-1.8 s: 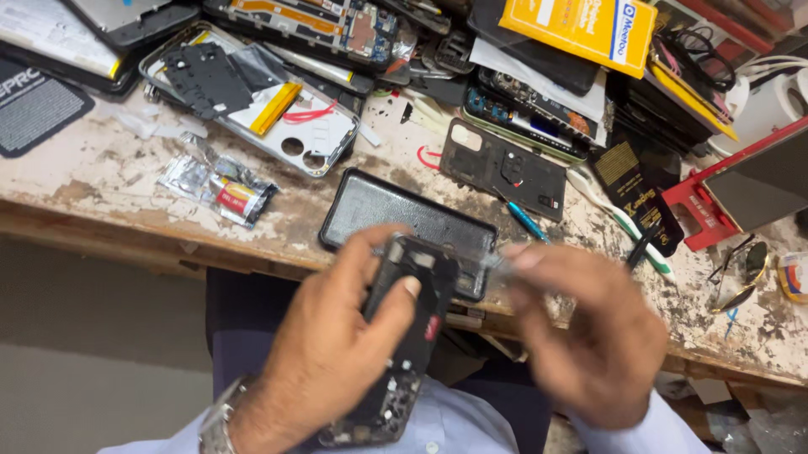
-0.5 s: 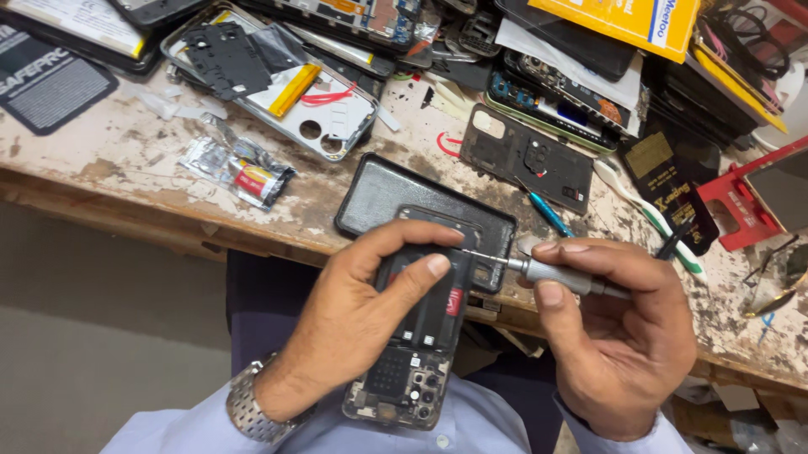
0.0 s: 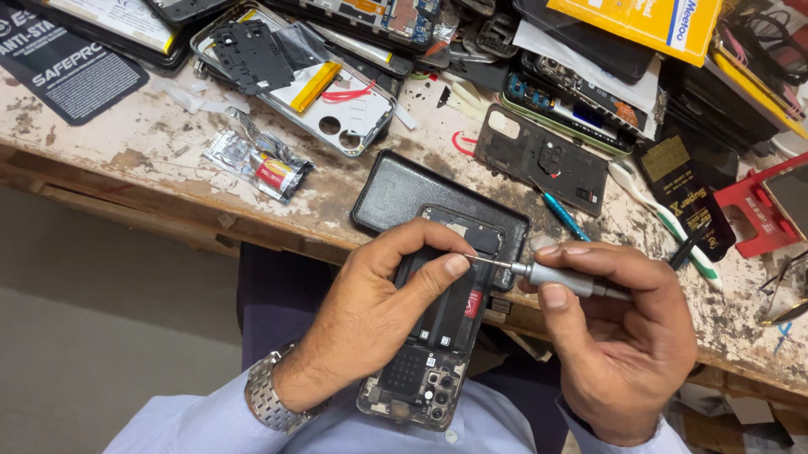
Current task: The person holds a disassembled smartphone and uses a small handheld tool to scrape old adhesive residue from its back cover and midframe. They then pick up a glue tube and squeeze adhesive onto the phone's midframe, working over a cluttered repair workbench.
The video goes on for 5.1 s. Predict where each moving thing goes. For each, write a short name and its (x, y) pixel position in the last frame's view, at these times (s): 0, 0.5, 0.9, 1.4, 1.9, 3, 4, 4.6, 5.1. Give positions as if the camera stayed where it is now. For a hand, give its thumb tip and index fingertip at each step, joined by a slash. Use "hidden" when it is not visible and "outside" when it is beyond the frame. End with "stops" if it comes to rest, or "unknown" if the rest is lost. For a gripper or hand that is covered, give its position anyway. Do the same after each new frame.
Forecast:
black smartphone with its back removed: (436, 318) (430, 319) (432, 321) (430, 327) (410, 337) (362, 313) (374, 330) (373, 340) (362, 343)
silver precision screwdriver: (558, 279) (563, 287) (571, 270) (553, 272) (530, 271) (535, 230) (493, 290) (485, 304) (460, 300)
left hand: (462, 264)/(467, 258) (456, 261)/(468, 241) (453, 270)/(467, 225) (456, 285)/(473, 244) (430, 290)/(444, 247) (381, 263)/(392, 219) (402, 282)/(413, 263) (393, 283)/(403, 273) (375, 299)/(361, 193)
right hand: (556, 284)/(584, 258) (555, 296)/(586, 272) (564, 284)/(593, 263) (557, 298)/(553, 245) (523, 296)/(522, 246) (502, 241)/(509, 219) (491, 302)/(514, 284) (480, 317)/(499, 299) (474, 314)/(481, 297)

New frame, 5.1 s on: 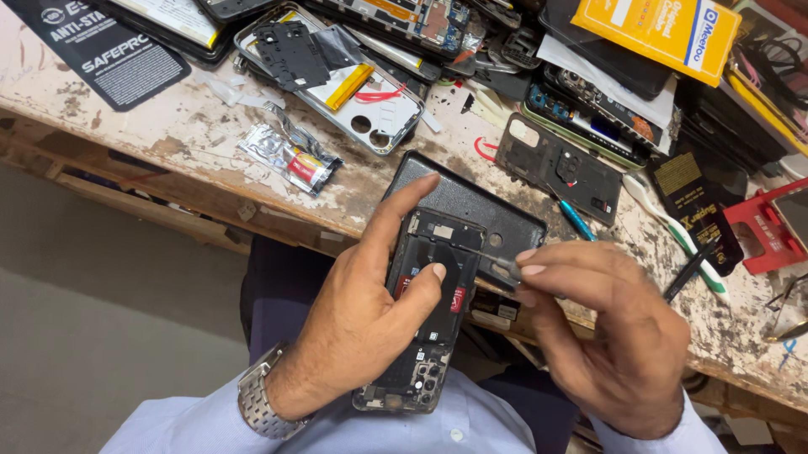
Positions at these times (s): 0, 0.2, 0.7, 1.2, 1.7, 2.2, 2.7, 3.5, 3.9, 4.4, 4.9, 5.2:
black smartphone with its back removed: (423, 310) (422, 311) (429, 317) (436, 325) (440, 317) (436, 302) (496, 291) (455, 262) (480, 269) (508, 290) (506, 304) (504, 321)
silver precision screwdriver: (518, 274) (513, 271) (509, 276) (527, 273) (533, 266) (512, 252) (578, 234) (581, 213) (644, 230) (645, 259) (644, 271) (609, 265)
left hand: (436, 271)/(426, 172) (436, 275)/(424, 169) (450, 285)/(438, 174) (454, 291)/(442, 181) (458, 279)/(445, 165) (450, 266)/(433, 159) (507, 250)/(484, 136) (464, 213)/(470, 164) (509, 217)/(517, 188) (540, 242)/(536, 228) (537, 254)/(535, 193) (519, 273)/(502, 153)
right hand: (527, 289)/(542, 268) (519, 288)/(534, 270) (517, 309)/(531, 263) (539, 301)/(530, 243) (535, 291)/(540, 260) (521, 289)/(522, 252) (574, 262)/(597, 223) (564, 217)/(579, 196) (624, 233)/(647, 206) (633, 261)/(662, 242) (624, 283)/(682, 259) (595, 281)/(653, 266)

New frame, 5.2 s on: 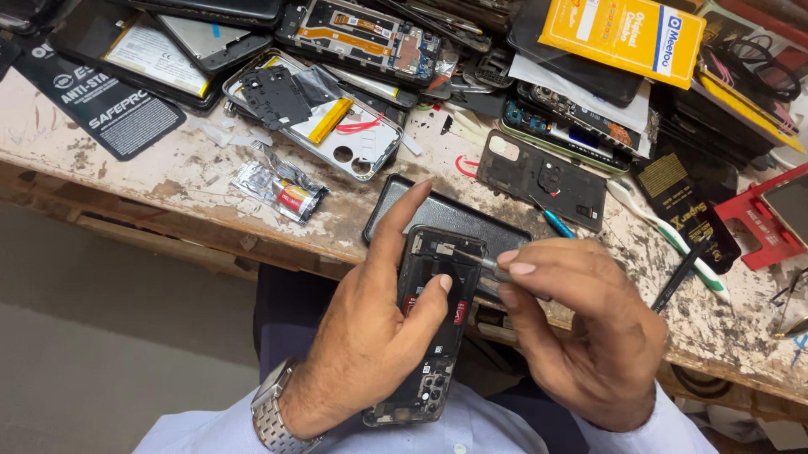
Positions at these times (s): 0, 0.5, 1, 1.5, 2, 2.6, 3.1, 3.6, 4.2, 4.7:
black smartphone with its back removed: (427, 325) (428, 344) (436, 340) (459, 330) (459, 339) (444, 245) (483, 218) (523, 304) (453, 244) (457, 242)
silver precision screwdriver: (509, 270) (513, 280) (510, 276) (527, 271) (545, 265) (585, 332) (585, 291) (640, 258) (722, 211) (665, 194)
left hand: (442, 282)/(416, 178) (450, 299)/(430, 189) (453, 298)/(432, 191) (476, 286)/(453, 180) (473, 291)/(450, 183) (429, 209)/(362, 124) (454, 202)/(420, 164) (486, 288)/(508, 273) (432, 243)/(432, 203) (444, 238)/(407, 142)
right hand: (505, 284)/(536, 269) (497, 305)/(507, 261) (532, 314)/(522, 266) (543, 295)/(546, 246) (536, 281)/(530, 225) (594, 281)/(584, 253) (551, 285)/(542, 260) (610, 261)/(604, 246) (722, 203)/(779, 167) (652, 192)/(683, 181)

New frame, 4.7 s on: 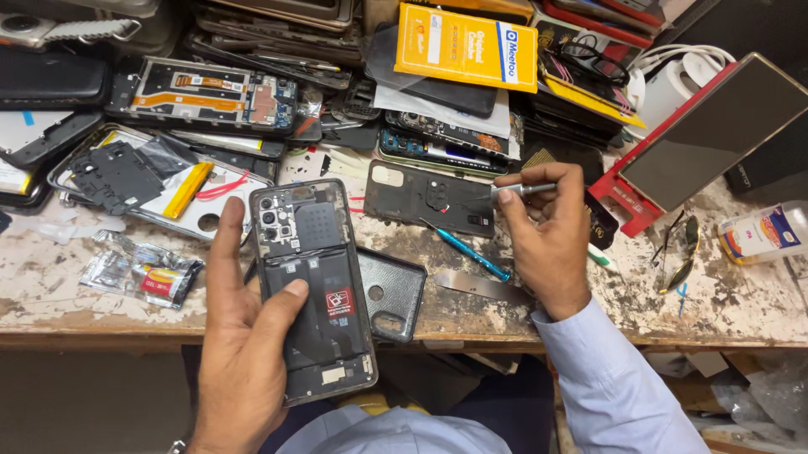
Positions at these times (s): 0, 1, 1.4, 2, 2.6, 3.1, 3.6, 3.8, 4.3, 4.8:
black smartphone with its back removed: (314, 290) (381, 303) (381, 302) (316, 262) (312, 263) (318, 261) (321, 256) (320, 256) (324, 258) (329, 257)
silver precision screwdriver: (518, 190) (485, 291) (482, 316) (475, 346) (434, 359) (442, 363) (462, 355) (490, 338) (498, 336) (508, 334)
left hand: (298, 290)/(235, 200) (391, 303)/(402, 291) (391, 304)/(400, 292) (335, 306)/(315, 216) (333, 303)/(305, 213) (340, 302)/(312, 211) (340, 301)/(315, 209) (339, 299)/(314, 207) (341, 305)/(318, 210) (345, 302)/(320, 208)
right hand: (507, 190)/(529, 176) (488, 294)/(537, 265) (478, 326)/(528, 303) (472, 350)/(510, 326) (439, 372)/(460, 349) (447, 373)/(475, 353) (465, 363)/(501, 347) (489, 344)/(533, 325) (498, 346)/(542, 328) (509, 339)/(553, 323)

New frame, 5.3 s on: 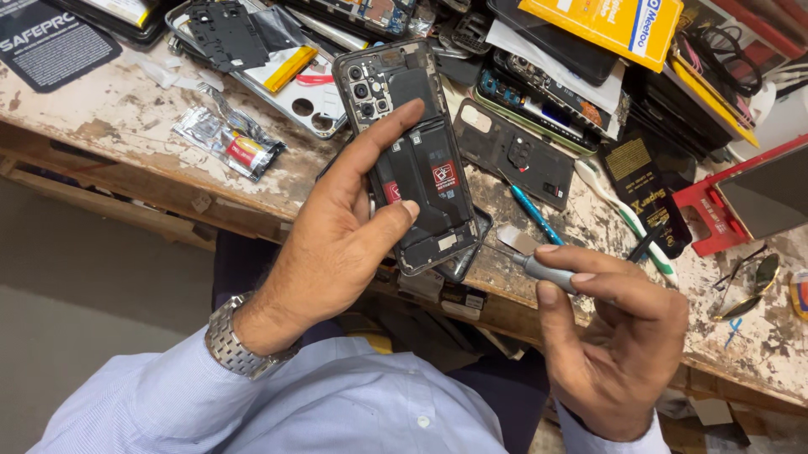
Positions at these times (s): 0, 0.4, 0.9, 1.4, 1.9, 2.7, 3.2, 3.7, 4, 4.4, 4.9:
black smartphone with its back removed: (408, 156) (415, 168) (411, 165) (418, 166) (404, 152) (404, 182) (461, 211) (456, 209) (452, 214) (427, 195) (414, 180)
silver precision screwdriver: (550, 272) (524, 275) (509, 266) (529, 265) (504, 251) (605, 180) (589, 272) (564, 275) (562, 281) (531, 301) (484, 303)
left hand: (410, 210)/(417, 107) (416, 223)/(431, 119) (420, 228)/(430, 124) (425, 226)/(434, 122) (417, 215)/(422, 112) (423, 220)/(427, 155) (485, 246)/(497, 222) (473, 244)/(483, 231) (474, 248)/(481, 234) (430, 211)/(460, 179) (411, 232)/(442, 159)
right hand: (546, 286)/(597, 275) (521, 289)/(530, 267) (521, 296)/(528, 260) (524, 281)/(529, 247) (517, 289)/(518, 263) (601, 186)/(607, 180) (597, 283)/(635, 280) (571, 291)/(607, 285) (568, 291)/(603, 289) (547, 319)/(574, 309) (495, 322)/(509, 308)

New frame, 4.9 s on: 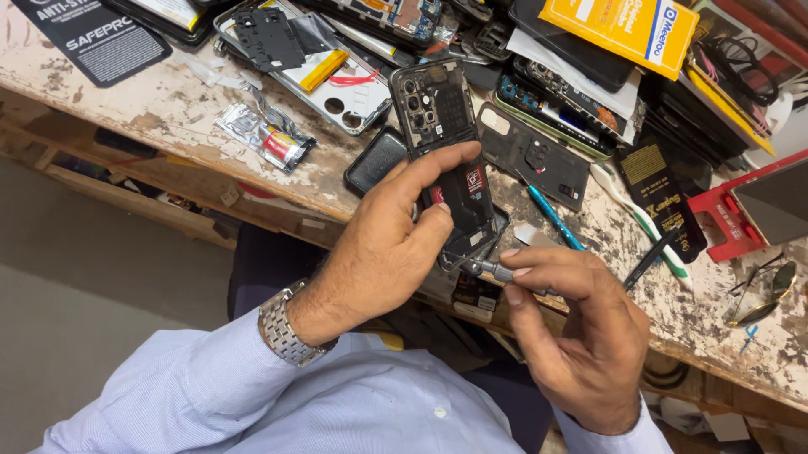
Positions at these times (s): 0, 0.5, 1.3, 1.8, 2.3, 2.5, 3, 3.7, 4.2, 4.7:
black smartphone with its back removed: (446, 161) (453, 168) (441, 156) (446, 151) (453, 143) (456, 141) (454, 143) (451, 132) (458, 136) (452, 145)
silver precision screwdriver: (505, 272) (508, 275) (490, 252) (499, 259) (506, 239) (503, 235) (500, 245) (510, 226) (515, 229) (553, 234)
left hand: (442, 207)/(470, 144) (449, 214)/(478, 145) (443, 213)/(466, 143) (452, 204)/(470, 127) (455, 193)/(477, 117) (455, 191)/(476, 117) (455, 192)/(470, 118) (455, 182)/(469, 100) (457, 185)/(473, 108) (454, 187)/(471, 117)
right hand: (514, 291)/(528, 275) (496, 292)/(508, 246) (504, 309)/(500, 264) (495, 267)/(510, 238) (514, 287)/(516, 252) (513, 284)/(518, 250) (505, 253)/(513, 222) (508, 270)/(507, 237) (520, 251)/(525, 233) (559, 247)/(568, 237)

